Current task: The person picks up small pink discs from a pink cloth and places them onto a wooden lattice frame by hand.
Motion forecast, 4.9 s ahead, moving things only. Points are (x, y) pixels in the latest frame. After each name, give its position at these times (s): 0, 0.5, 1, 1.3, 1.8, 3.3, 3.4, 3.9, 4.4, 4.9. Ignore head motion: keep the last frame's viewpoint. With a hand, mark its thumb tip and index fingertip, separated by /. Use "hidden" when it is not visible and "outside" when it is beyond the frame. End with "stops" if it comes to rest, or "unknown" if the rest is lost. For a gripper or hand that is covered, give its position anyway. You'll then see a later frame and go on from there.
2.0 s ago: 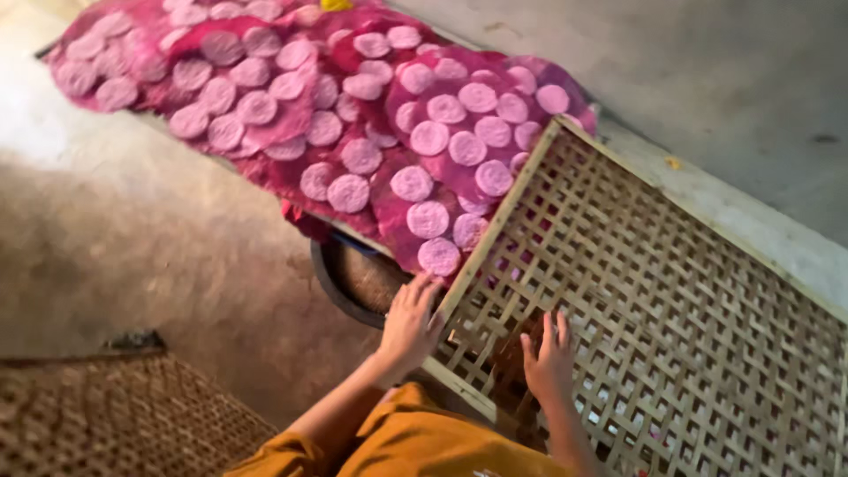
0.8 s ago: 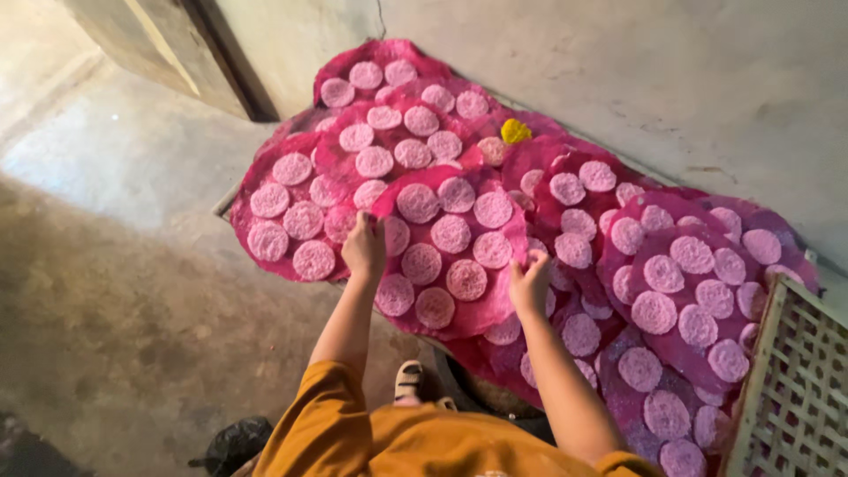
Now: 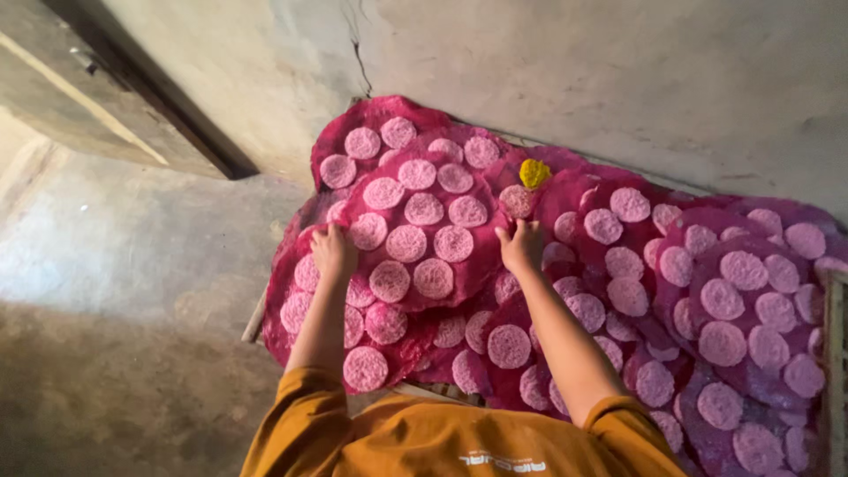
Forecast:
round magenta mesh sheet: (421, 228) (458, 231) outside outside stops
round magenta mesh sheet: (421, 241) (612, 325) outside outside stops
round magenta mesh sheet: (742, 305) (742, 305) (742, 305) (742, 305) outside (802, 322) (790, 320) (772, 314) (759, 313) (794, 352)
left hand: (346, 229)/(336, 219) (388, 205)/(392, 198) (795, 342)/(789, 336) outside (742, 292)/(726, 276) (688, 252)/(670, 244) (692, 253)/(674, 249) (682, 252)/(665, 253) (674, 270)/(671, 264) (719, 286)/(712, 281)
right hand: (497, 226)/(513, 216) (516, 232)/(526, 221) outside outside outside (842, 350)/outside (838, 338)/(846, 343) (829, 321)/(825, 324) (804, 315)/(800, 318) outside

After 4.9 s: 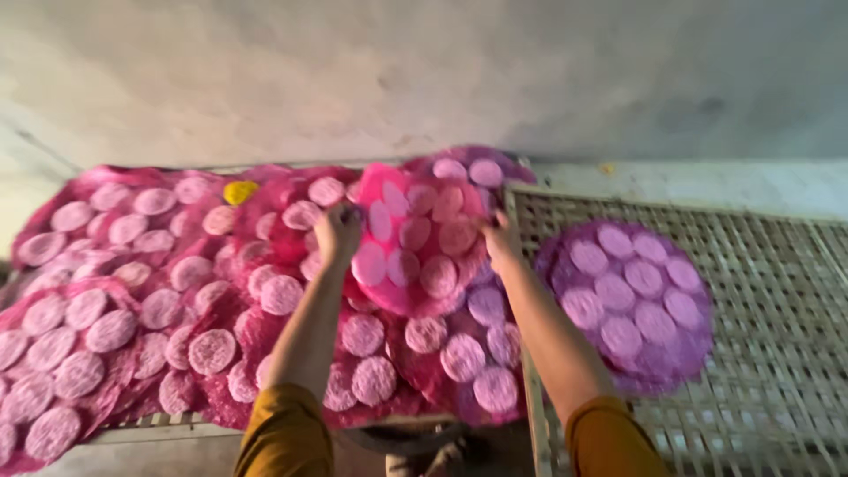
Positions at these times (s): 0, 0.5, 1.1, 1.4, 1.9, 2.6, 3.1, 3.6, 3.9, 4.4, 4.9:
round magenta mesh sheet: (419, 238) (602, 349) outside outside outside stops
small pink disc: hidden (666, 347) (666, 347) (666, 347) outside outside outside outside outside outside outside
small pink disc: hidden (654, 308) (654, 308) (654, 308) (654, 308) outside outside outside outside outside outside
left hand: (354, 211)/(351, 209) (529, 290)/(528, 283) (759, 383)/(759, 378) (818, 326)/(817, 318) outside outside outside outside outside outside outside
right hand: (471, 216)/(478, 214) (703, 328)/(706, 325) outside outside outside outside outside outside outside outside outside

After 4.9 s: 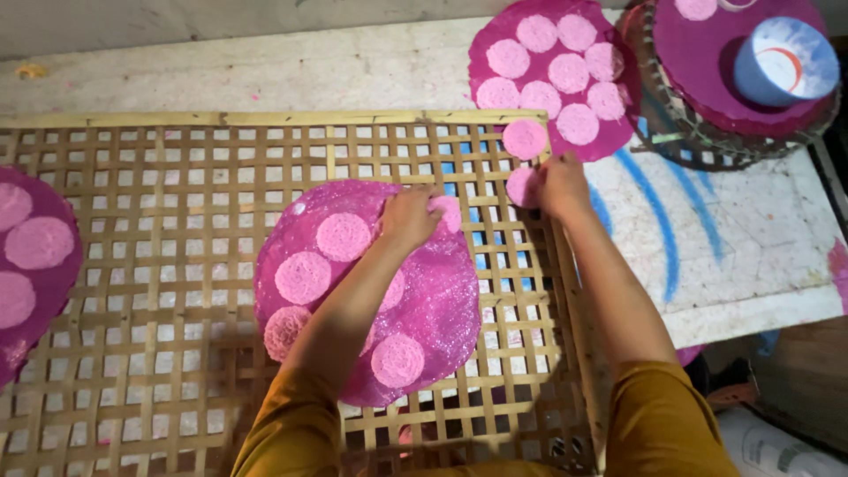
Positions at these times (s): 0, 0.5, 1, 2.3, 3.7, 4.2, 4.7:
small pink disc: (444, 213) (456, 197) (522, 215) (520, 229) stops
small pink disc: (392, 236) (392, 236) (392, 236) (392, 236) (392, 236) (536, 269) (536, 271)
small pink disc: (386, 286) (386, 286) (386, 286) (400, 284) (535, 304) stops
small pink disc: (343, 236) (343, 236) (343, 236) (343, 236) (552, 347) (547, 362) (547, 362)
left hand: (440, 211)/(437, 197) (461, 202)/(455, 191) (382, 234)/(372, 210) (399, 305)/(400, 292) (434, 364)/(426, 328) (397, 364)/(396, 342) (404, 374)/(401, 356)
right hand: (536, 178)/(545, 175) (521, 176)/(524, 177) (531, 213)/(538, 197) (497, 291)/(490, 285) (568, 347)/(568, 330) (551, 256)/(553, 245) (545, 254)/(553, 235)

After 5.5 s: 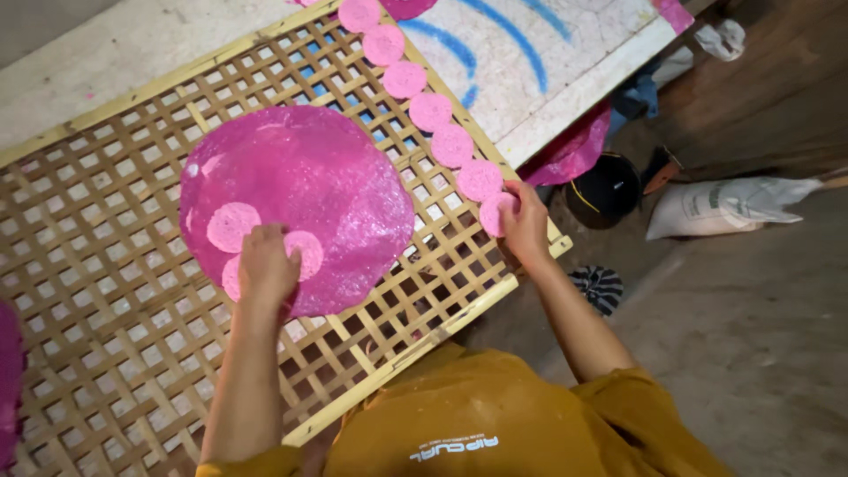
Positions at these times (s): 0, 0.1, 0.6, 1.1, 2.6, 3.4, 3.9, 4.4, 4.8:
round magenta mesh sheet: (297, 211) (297, 211) (297, 211) (297, 211) (282, 229) (130, 344) (101, 342) stops
round magenta mesh sheet: hidden hidden hidden hidden (244, 207) (244, 207) (244, 207) (271, 208) (245, 212)
small pink disc: (301, 254) (303, 258) (449, 263) (508, 237) hidden hidden hidden hidden hidden
small pink disc: (233, 227) (233, 227) (233, 227) (231, 222) (306, 33) stops
small pink disc: (238, 278) (238, 278) (238, 278) (238, 278) hidden (338, 74) (331, 64) stops
small pink disc: hidden hidden hidden hidden hidden (283, 158) (280, 153) (349, 119) (363, 111)
small pink disc: hidden hidden hidden hidden hidden (224, 227) (228, 217) (224, 220) (254, 205)
left hand: (299, 250)/(285, 226) (299, 253)/(289, 239) (382, 275)/(376, 259) (238, 238)/(212, 233) (187, 263)/(197, 254) (67, 415)/(53, 409) (193, 208)/(171, 196) (177, 180)/(173, 165) (116, 214)/(119, 205)
right hand: (505, 203)/(512, 181) (505, 205)/(513, 183) (464, 258)/(456, 241) (519, 232)/(530, 211) (279, 113)/(286, 117) (349, 69)/(336, 48) (267, 163)/(268, 157) (353, 100)/(352, 97) (366, 99)/(365, 84)

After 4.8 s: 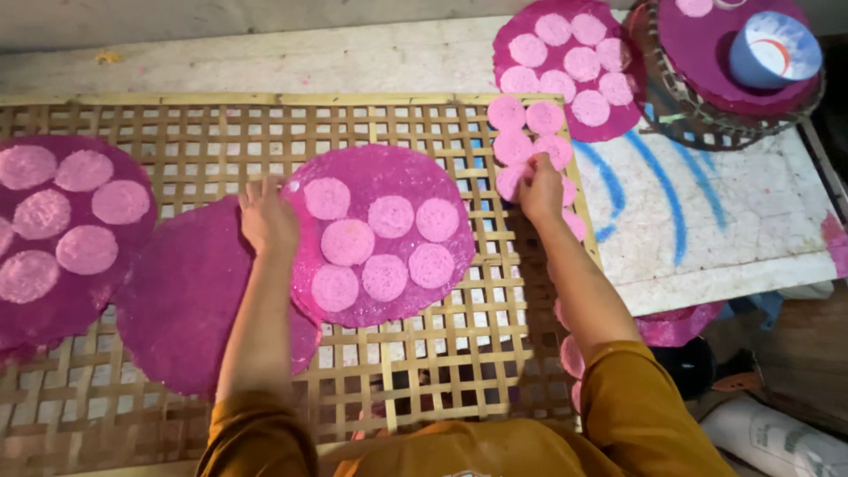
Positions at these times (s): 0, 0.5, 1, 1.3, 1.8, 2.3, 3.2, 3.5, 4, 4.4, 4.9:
small pink disc: (514, 182) (527, 165) stops
small pink disc: (390, 224) (431, 223) (472, 223) (532, 211) (538, 200) stops
small pink disc: (437, 219) (437, 219) (437, 219) (453, 204) (509, 250) (543, 250) (548, 240) stops
small pink disc: (431, 265) (431, 265) (431, 265) (431, 265) (431, 265) (457, 261) (563, 286) (562, 283) stops
small pink disc: (391, 216) (391, 216) (391, 216) (391, 216) (391, 216) (391, 216) (416, 203) (447, 220) (563, 326) (573, 328) (568, 318)
small pink disc: (384, 277) (384, 277) (384, 277) (384, 277) (384, 277) (384, 277) (384, 277) (384, 277) (418, 268) (424, 277) (575, 365)
left hand: (287, 186)/(292, 180) (354, 241)/(355, 219) (435, 227)/(431, 209) (444, 215)/(439, 189) (497, 257)/(493, 237) (440, 255)/(441, 238) (410, 203)/(403, 176) (448, 225)/(441, 219) (409, 263)/(423, 242) (422, 274)/(421, 269) (392, 235)/(376, 203)
right hand: (525, 174)/(531, 162) (397, 238)/(393, 228) (479, 225)/(478, 215) (542, 210)/(548, 199) (510, 239)/(500, 236) (547, 239)/(553, 223) (563, 275)/(576, 258) (527, 253)/(516, 249) (565, 323)/(574, 307) (572, 327)/(585, 309) (575, 362)/(575, 348)

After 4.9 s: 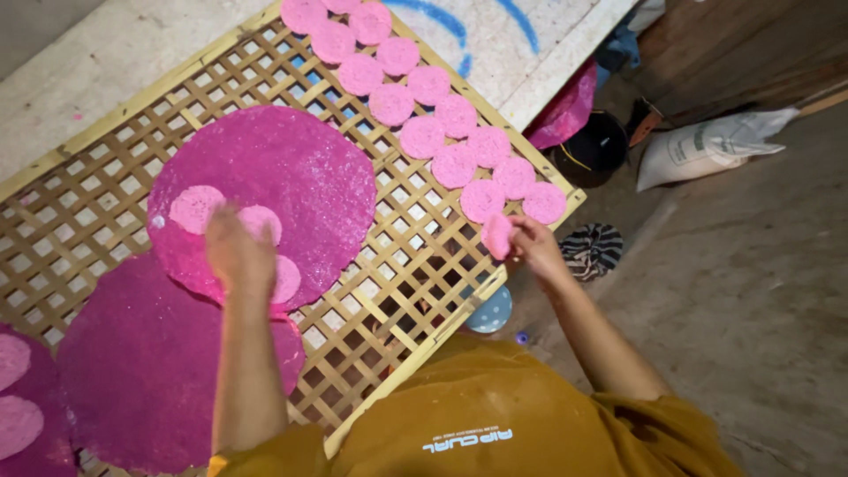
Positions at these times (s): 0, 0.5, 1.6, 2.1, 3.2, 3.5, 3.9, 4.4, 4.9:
round magenta mesh sheet: (262, 209) (262, 209) (262, 209) (262, 209) (262, 209) (262, 209) (276, 200) (175, 239) (176, 338)
small pink disc: (197, 209) (197, 198) (286, 41) (277, 40) stops
small pink disc: (258, 227) (258, 227) (268, 229) (269, 143) (308, 72) stops
small pink disc: (278, 278) (278, 278) (278, 278) (278, 278) (294, 228) (331, 122) (320, 100) (308, 114) (308, 114)
left hand: (270, 224)/(235, 205) (199, 210)/(161, 198) (264, 228)/(248, 216) (271, 161)/(245, 149) (297, 230)/(289, 226) (284, 155)/(272, 141) (204, 159)/(157, 152) (51, 293)/(24, 289) (121, 417)/(67, 442)
right hand: (505, 232)/(501, 221) (503, 222)/(511, 204) (290, 42)/(279, 17) (265, 126)/(264, 139) (301, 188)/(304, 221) (335, 115)/(327, 107) (323, 94)/(314, 68) (318, 153)/(306, 131) (273, 243)/(258, 233)

